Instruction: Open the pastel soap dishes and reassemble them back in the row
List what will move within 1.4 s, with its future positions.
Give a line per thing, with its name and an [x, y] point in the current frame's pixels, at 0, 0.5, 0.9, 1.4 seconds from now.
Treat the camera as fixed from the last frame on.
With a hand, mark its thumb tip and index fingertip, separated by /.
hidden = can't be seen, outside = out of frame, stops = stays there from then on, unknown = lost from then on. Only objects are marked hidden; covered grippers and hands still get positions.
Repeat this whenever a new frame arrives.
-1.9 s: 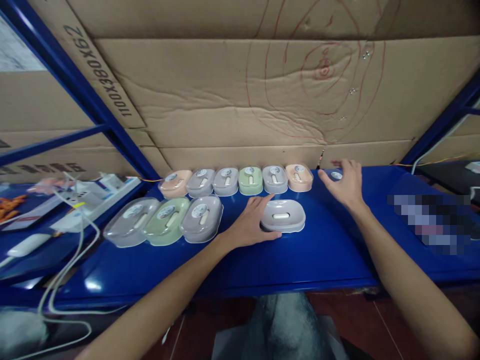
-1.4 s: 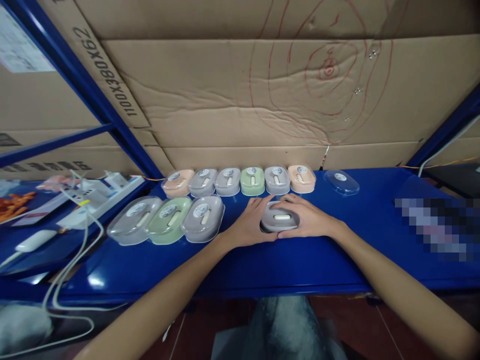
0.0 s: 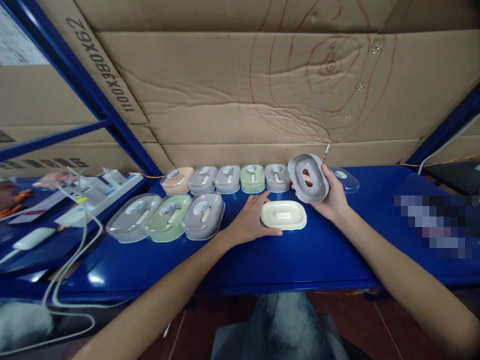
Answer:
gray soap dish tray: [307, 178] [306, 179] [289, 199] [282, 210]
white soap dish base: [284, 215] [284, 215] [282, 220] [281, 225]
right hand: [322, 164]/[294, 168] [317, 166]/[295, 171] [287, 214]/[282, 192] [281, 229]/[273, 206]

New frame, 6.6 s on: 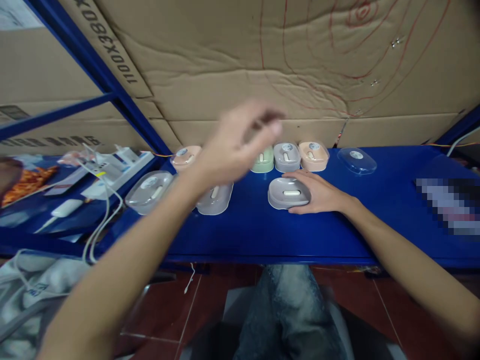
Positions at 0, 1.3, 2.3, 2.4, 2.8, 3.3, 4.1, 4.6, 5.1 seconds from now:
gray soap dish tray: [289, 192] [293, 192] [292, 193] [292, 193] [292, 194] [291, 194] [292, 195] [255, 198] [246, 194]
clear lid with sticker: [357, 159] [354, 158] [292, 185] [292, 185] [291, 187] [291, 187] [292, 189] [255, 193] [245, 190]
left hand: [278, 147]/[280, 134] [287, 213]/[289, 173] [287, 212]/[280, 160] [286, 212]/[280, 161] [286, 212]/[282, 163] [286, 211]/[285, 175] [277, 211]/[290, 186] [265, 216]/[259, 194] [255, 208]/[250, 187]
right hand: [290, 213]/[281, 178] [340, 165]/[354, 153] [298, 202]/[284, 178] [298, 203]/[284, 180] [296, 205]/[281, 181] [298, 206]/[282, 182] [295, 197]/[291, 173] [297, 173]/[294, 171] [295, 177]/[294, 175]

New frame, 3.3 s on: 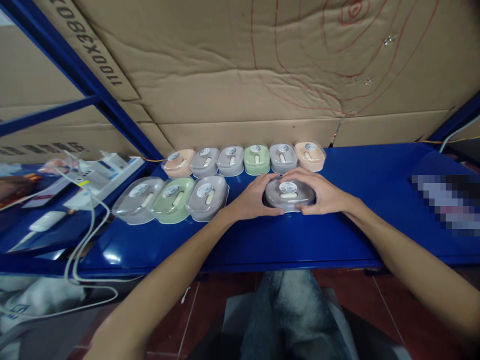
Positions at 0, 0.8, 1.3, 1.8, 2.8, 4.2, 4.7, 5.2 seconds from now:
gray soap dish tray: [289, 196] [290, 197] [252, 201] [242, 198] [245, 192] [241, 195] stops
clear lid with sticker: [289, 190] [290, 192] [252, 197] [242, 194] [245, 188] [241, 190] stops
peach soap dish tray: [310, 157] [310, 157] [310, 157] [310, 157] [314, 160] [314, 195] stops
clear lid with sticker: [310, 151] [310, 151] [310, 151] [310, 151] [315, 154] [312, 190] [314, 187] [339, 167]
left hand: [285, 214]/[283, 177] [276, 214]/[288, 189] [264, 221]/[256, 198] [253, 212]/[247, 191] [276, 210]/[269, 177] [306, 213]/[305, 182] [308, 216]/[302, 171] [306, 215]/[301, 175]
right hand: [296, 209]/[279, 185] [294, 200]/[288, 175] [295, 174]/[291, 172] [292, 178]/[291, 176] [304, 170]/[320, 153] [315, 211]/[308, 182] [320, 204]/[312, 177] [336, 175]/[341, 159]

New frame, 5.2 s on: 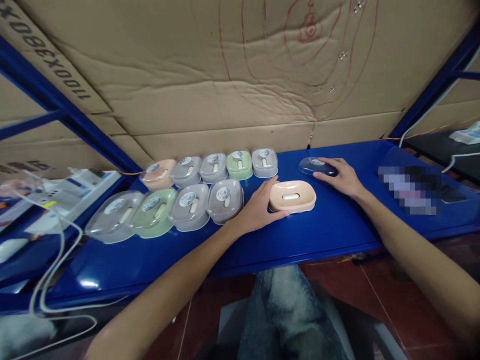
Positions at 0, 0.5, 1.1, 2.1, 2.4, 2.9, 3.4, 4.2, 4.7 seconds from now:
peach soap dish tray: [293, 196] [292, 196] [292, 197] [321, 156] [324, 155] [297, 187] [293, 193] [292, 196] [292, 197]
white soap dish base: [294, 210] [294, 210] hidden [292, 199] [292, 198] [291, 205] [292, 210] stops
left hand: [289, 214]/[282, 176] [289, 214]/[283, 177] [289, 216]/[281, 179] [289, 218]/[280, 174] [289, 218]/[281, 178] [289, 217]/[276, 174] [288, 218]/[276, 175] [289, 216]/[291, 185] [288, 215]/[291, 187]
right hand: [315, 174]/[318, 159] [311, 180]/[320, 160] [298, 214]/[287, 181] [339, 151]/[315, 152] [344, 147]/[313, 156] [302, 195]/[297, 178] [297, 208]/[290, 185] [297, 211]/[288, 186] [296, 214]/[287, 187]

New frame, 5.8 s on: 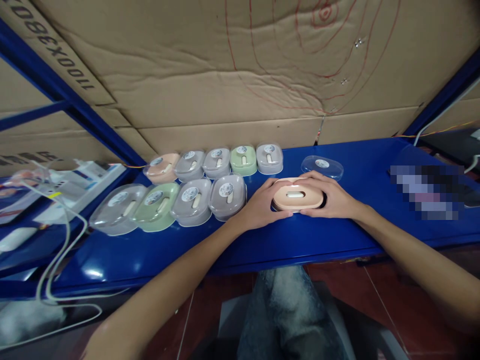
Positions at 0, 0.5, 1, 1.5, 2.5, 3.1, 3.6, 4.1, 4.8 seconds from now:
clear lid with sticker: [323, 167] [323, 167] [323, 167] [323, 167] [323, 167] [320, 168] [326, 159] [307, 179] [296, 189]
left hand: [293, 214]/[296, 185] [293, 216]/[294, 177] [293, 216]/[286, 175] [293, 217]/[284, 174] [295, 215]/[289, 180] [295, 215]/[289, 178] [294, 215]/[289, 175] [295, 215]/[281, 167] [295, 214]/[280, 169]
right hand: [301, 213]/[291, 186] [300, 213]/[290, 185] [301, 212]/[291, 186] [302, 206]/[294, 184] [300, 212]/[291, 187] [315, 181]/[319, 159] [324, 166]/[326, 154] [308, 195]/[305, 171] [299, 209]/[293, 181]

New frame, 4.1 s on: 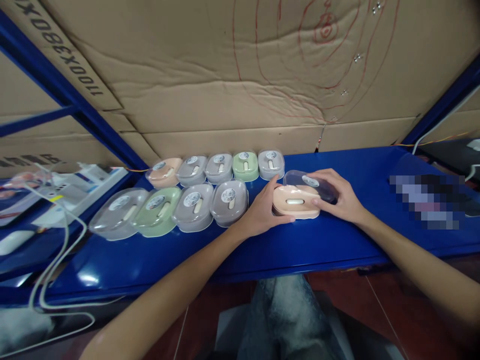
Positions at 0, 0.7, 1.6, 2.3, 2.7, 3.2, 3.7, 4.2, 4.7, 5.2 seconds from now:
gray soap dish tray: [229, 203] [229, 203] [229, 203] [229, 203] [229, 203] [229, 203] [229, 203] [229, 203] [235, 204] [240, 205]
clear lid with sticker: [229, 198] [229, 198] [229, 198] [229, 198] [229, 198] [229, 198] [229, 198] [229, 198] [235, 199] [240, 199]
peach soap dish tray: [296, 202] [297, 201] [297, 201] [297, 202] [297, 201] [294, 198] [292, 195] [280, 196] [268, 195] [271, 193]
clear lid with sticker: [309, 186] [298, 195] [297, 196] [298, 197] [297, 196] [294, 193] [293, 190] [280, 192] [266, 191] [269, 190]
gray lidded soap dish: [119, 213] [119, 213] [119, 213] [119, 213] [119, 213] [119, 213] [116, 211] [113, 208] [130, 214] [130, 212]
green lidded soap dish: [157, 212] [157, 212] [157, 212] [157, 212] [157, 212] [157, 212] [157, 212] [161, 211] [166, 212] [173, 212]
gray lidded soap dish: [194, 207] [194, 207] [194, 207] [194, 207] [194, 207] [194, 207] [194, 207] [194, 207] [201, 208] [206, 207]
left hand: [297, 222]/[282, 174] [296, 221]/[282, 176] [296, 221]/[285, 179] [296, 221]/[284, 182] [296, 221]/[282, 179] [290, 215]/[286, 177] [168, 207]/[158, 170] [162, 219]/[164, 194] [155, 222]/[155, 192] [170, 230]/[168, 200]
right hand: [309, 201]/[306, 178] [301, 216]/[295, 187] [300, 215]/[293, 189] [300, 216]/[292, 190] [299, 217]/[292, 190] [295, 214]/[293, 188] [294, 209]/[296, 177] [276, 214]/[277, 187] [244, 226]/[254, 177] [246, 225]/[241, 195]

